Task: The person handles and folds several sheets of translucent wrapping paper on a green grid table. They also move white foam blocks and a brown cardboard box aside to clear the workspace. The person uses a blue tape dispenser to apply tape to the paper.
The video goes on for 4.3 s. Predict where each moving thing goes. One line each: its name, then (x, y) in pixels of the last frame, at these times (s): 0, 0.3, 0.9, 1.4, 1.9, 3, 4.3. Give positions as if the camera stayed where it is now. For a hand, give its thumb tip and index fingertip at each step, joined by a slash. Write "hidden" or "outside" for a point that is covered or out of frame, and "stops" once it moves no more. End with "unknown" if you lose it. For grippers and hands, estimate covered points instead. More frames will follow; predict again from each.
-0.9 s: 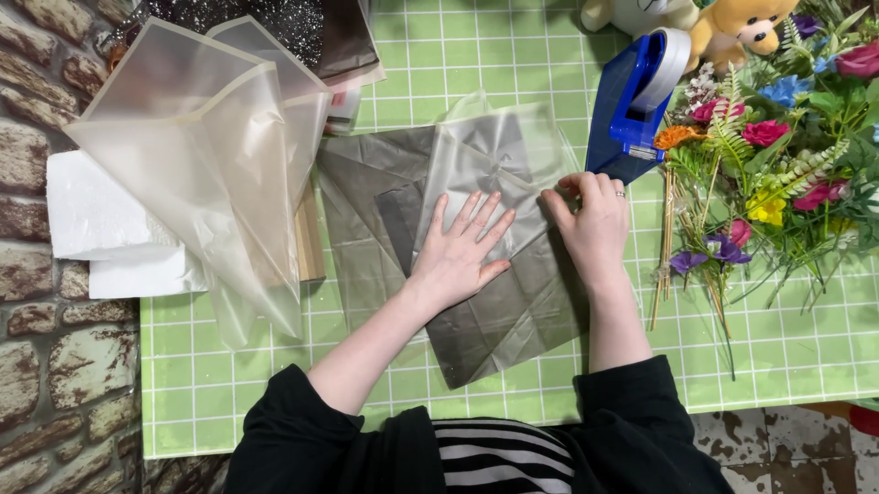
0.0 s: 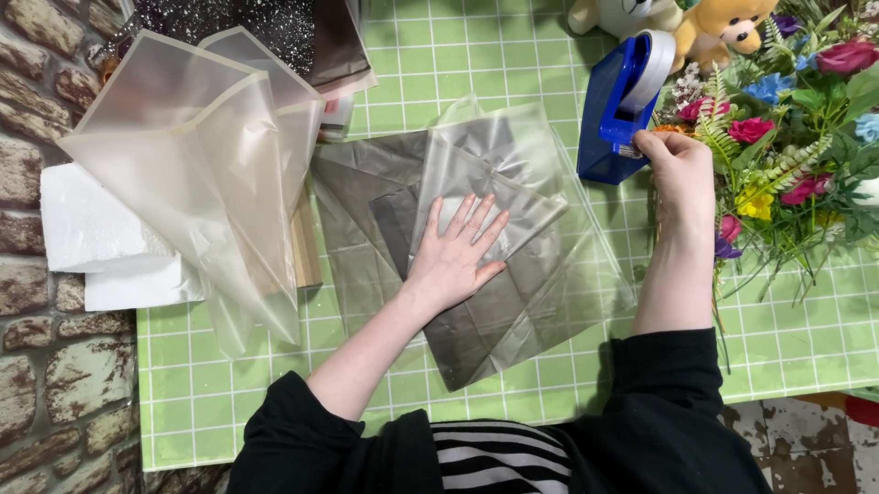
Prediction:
right hand: (638, 133)/(637, 138) (654, 135)/(660, 151) (617, 181)/(619, 186) (610, 182)/(615, 186) (561, 180)/(544, 171) (512, 184)/(493, 176) (526, 180)/(499, 161)

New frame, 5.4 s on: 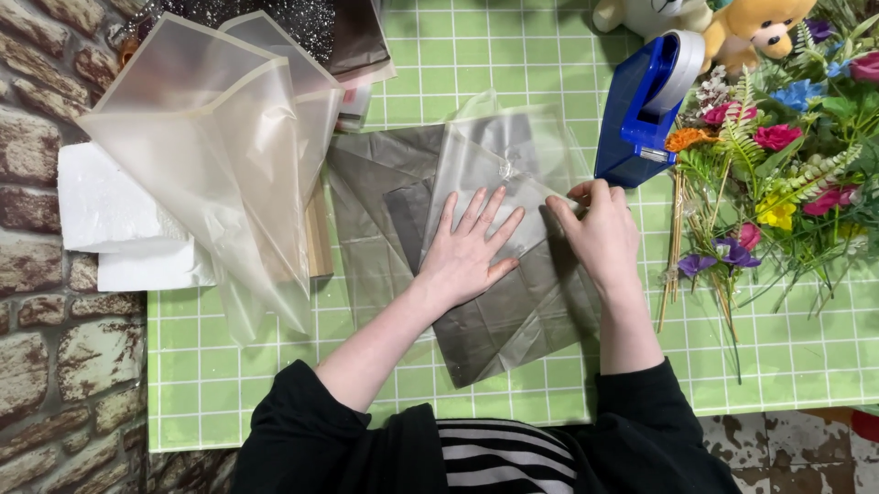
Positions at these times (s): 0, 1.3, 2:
folded translucent wrapping sheet: (499, 185) (515, 184) (364, 148)
left hand: (519, 262)/(523, 211) (464, 201)/(470, 173) (332, 179)/(279, 136)
right hand: (550, 201)/(579, 199) (583, 207)/(576, 180) (478, 278)/(481, 221)

